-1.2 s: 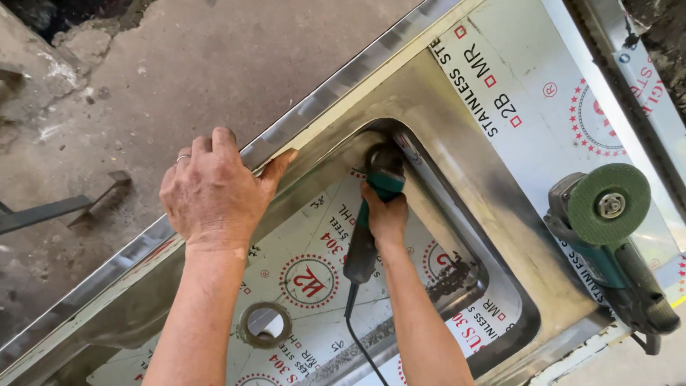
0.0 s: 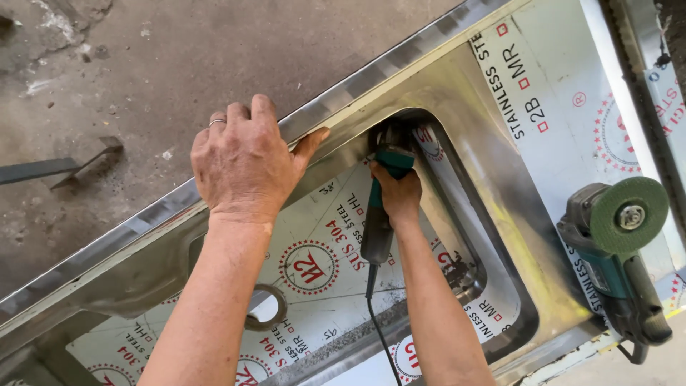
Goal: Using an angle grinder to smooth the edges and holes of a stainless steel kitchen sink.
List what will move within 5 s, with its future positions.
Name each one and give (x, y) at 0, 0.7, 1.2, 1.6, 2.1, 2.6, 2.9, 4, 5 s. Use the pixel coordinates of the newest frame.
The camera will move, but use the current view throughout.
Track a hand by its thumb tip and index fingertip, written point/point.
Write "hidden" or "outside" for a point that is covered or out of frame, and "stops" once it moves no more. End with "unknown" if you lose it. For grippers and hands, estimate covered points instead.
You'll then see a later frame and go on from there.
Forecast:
teal and black corded angle grinder: (384, 195) (389, 192) (366, 204) (384, 192) (382, 188) (389, 194) (370, 201) (280, 270) (392, 201)
left hand: (322, 133)/(261, 122) (319, 130)/(259, 118) (319, 129)/(260, 118) (319, 131)/(260, 120) (322, 131)/(263, 117) (318, 127)/(261, 119) (319, 128)/(262, 117) (7, 261)/(1, 275) (5, 266)/(9, 280)
right hand: (374, 165)/(377, 176) (370, 168)/(381, 173) (347, 183)/(363, 181) (372, 163)/(375, 169) (373, 160)/(376, 170) (378, 166)/(383, 176) (350, 180)/(368, 182) (245, 267)/(276, 251) (361, 180)/(378, 176)

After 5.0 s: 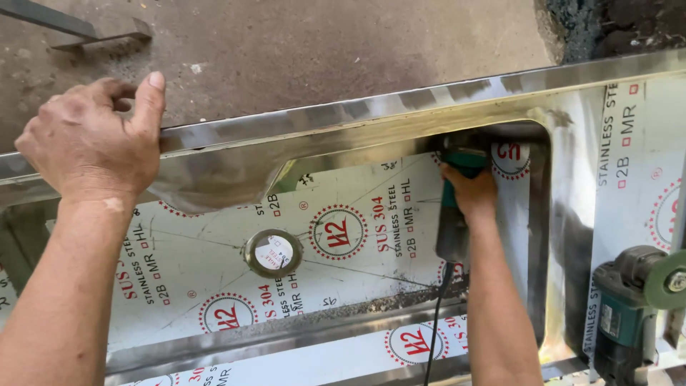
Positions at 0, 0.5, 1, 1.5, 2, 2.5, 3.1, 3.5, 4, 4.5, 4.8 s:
teal and black corded angle grinder: (459, 196) (386, 206) (325, 221) (326, 223) (338, 220) (337, 220) (328, 221) (315, 236) (314, 237) (312, 235) (320, 236)
right hand: (443, 167)/(451, 171) (365, 186)/(388, 185) (293, 208)/(321, 203) (300, 204)/(324, 203) (321, 197)/(332, 199) (320, 196)/(329, 201) (300, 208)/(324, 201) (288, 226)/(313, 216) (286, 227)/(311, 216) (282, 234)/(311, 220) (289, 234)/(317, 217)

